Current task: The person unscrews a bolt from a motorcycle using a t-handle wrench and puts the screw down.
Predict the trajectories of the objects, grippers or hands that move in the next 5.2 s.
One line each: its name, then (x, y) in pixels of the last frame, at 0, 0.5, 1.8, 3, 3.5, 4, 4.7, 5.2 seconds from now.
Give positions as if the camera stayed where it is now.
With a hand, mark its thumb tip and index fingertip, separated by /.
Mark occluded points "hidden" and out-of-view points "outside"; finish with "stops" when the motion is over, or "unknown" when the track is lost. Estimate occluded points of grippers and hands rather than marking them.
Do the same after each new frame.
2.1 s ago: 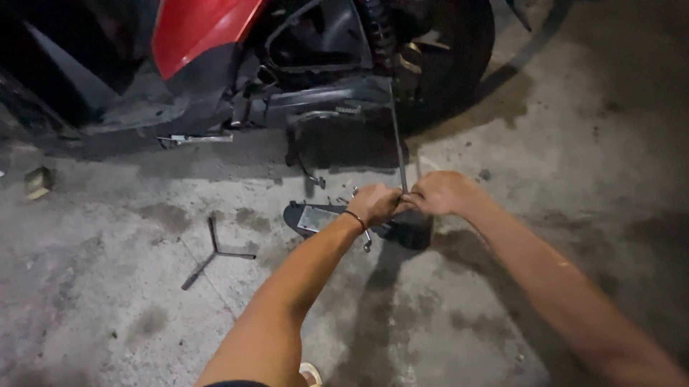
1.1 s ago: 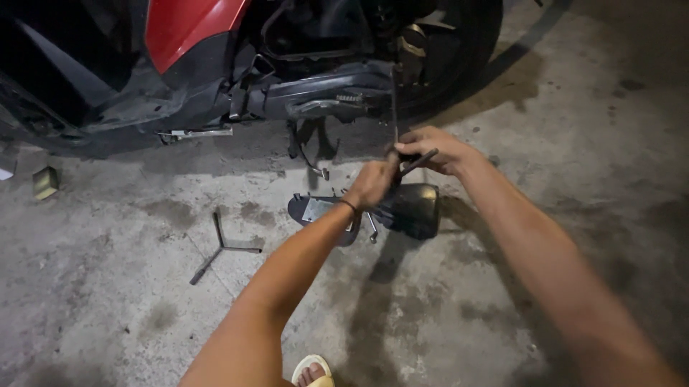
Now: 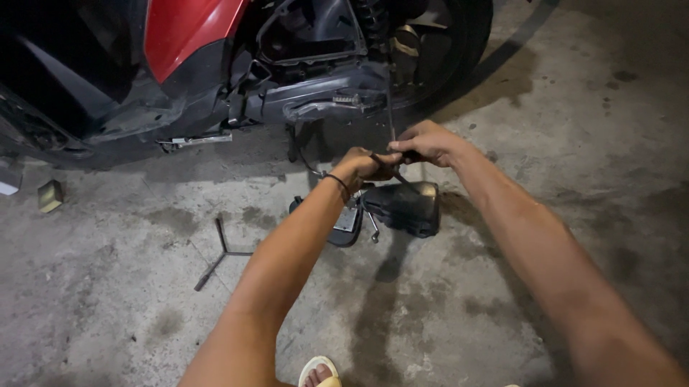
left hand: (399, 155)/(392, 162) (392, 133)/(383, 156) (402, 160)/(387, 156) (396, 150)/(391, 138) (414, 155)/(399, 159) (407, 149)/(391, 151) (408, 152)/(392, 150) (413, 154)/(399, 161)
right hand: (389, 145)/(398, 144) (382, 146)/(389, 143) (388, 144)/(398, 138) (394, 141)/(398, 137) stops

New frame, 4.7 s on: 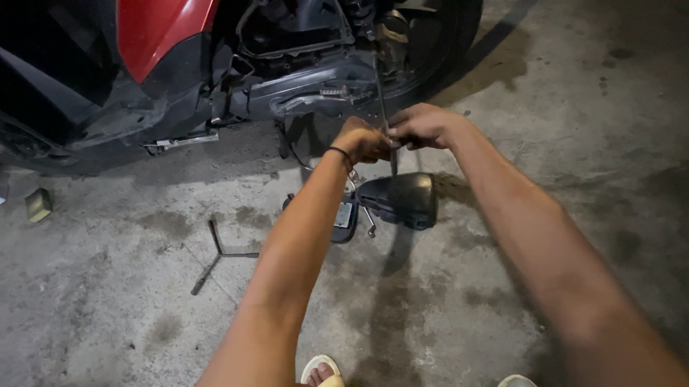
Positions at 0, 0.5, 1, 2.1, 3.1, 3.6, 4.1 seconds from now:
left hand: (398, 144)/(381, 143) (402, 146)/(388, 154) (400, 138)/(388, 142) (393, 140)/(385, 145) (411, 142)/(397, 141) (405, 137)/(397, 135) (401, 140)/(392, 138)
right hand: (388, 134)/(389, 123) (387, 135)/(389, 124) (386, 130)/(393, 124) (374, 127)/(378, 119) (389, 124)/(390, 116) (389, 120)/(390, 114) (380, 125)/(383, 118)

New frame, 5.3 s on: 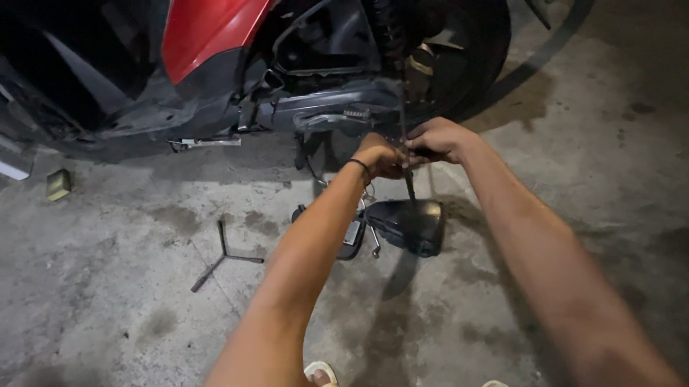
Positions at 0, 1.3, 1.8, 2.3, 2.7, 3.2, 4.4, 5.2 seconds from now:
left hand: (418, 172)/(404, 166) (424, 176)/(408, 167) (417, 177)/(408, 168) (422, 171)/(410, 165) (424, 169)/(415, 165) (422, 173)/(411, 172) (415, 169)/(405, 164) (403, 178)/(398, 171)

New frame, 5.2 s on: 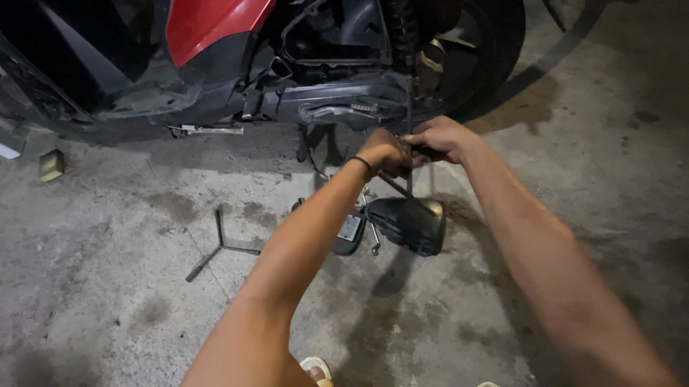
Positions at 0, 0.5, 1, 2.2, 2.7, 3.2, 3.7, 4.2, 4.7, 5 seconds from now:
left hand: (410, 174)/(406, 167) (420, 161)/(413, 161) (419, 158)/(408, 154) (427, 168)/(416, 167) (424, 160)/(417, 156) (420, 163)/(413, 157) (426, 173)/(421, 159) (428, 169)/(415, 163) (425, 165)/(413, 166) (438, 173)/(425, 165)

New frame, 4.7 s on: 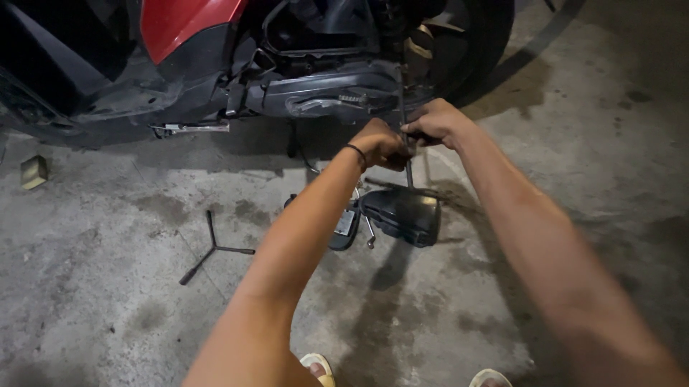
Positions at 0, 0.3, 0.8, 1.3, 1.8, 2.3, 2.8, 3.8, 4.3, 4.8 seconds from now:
left hand: (415, 156)/(403, 157) (429, 163)/(415, 155) (412, 153)/(404, 150) (411, 160)/(407, 148) (415, 148)/(409, 147) (418, 155)/(407, 149) (418, 146)/(410, 142) (398, 169)/(411, 156) (411, 151)/(403, 149) (416, 151)/(406, 145)

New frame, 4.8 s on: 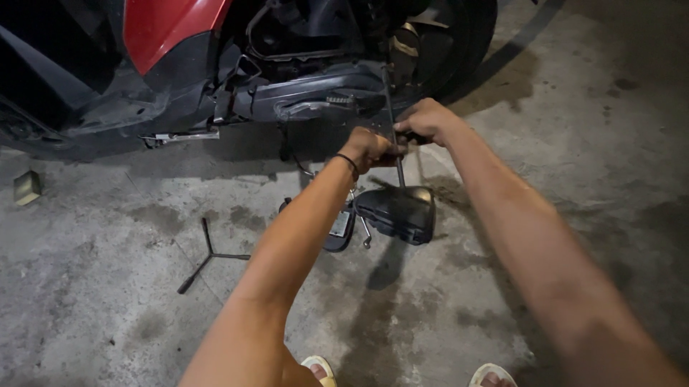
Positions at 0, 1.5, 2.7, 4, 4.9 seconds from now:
left hand: (407, 148)/(397, 143) (408, 166)/(399, 160) (397, 150)/(389, 144) (397, 149)/(386, 149) (404, 146)/(396, 146)
right hand: (394, 127)/(400, 119) (388, 128)/(398, 122) (390, 141)/(396, 132) (391, 157)/(391, 144) (395, 152)/(398, 140)

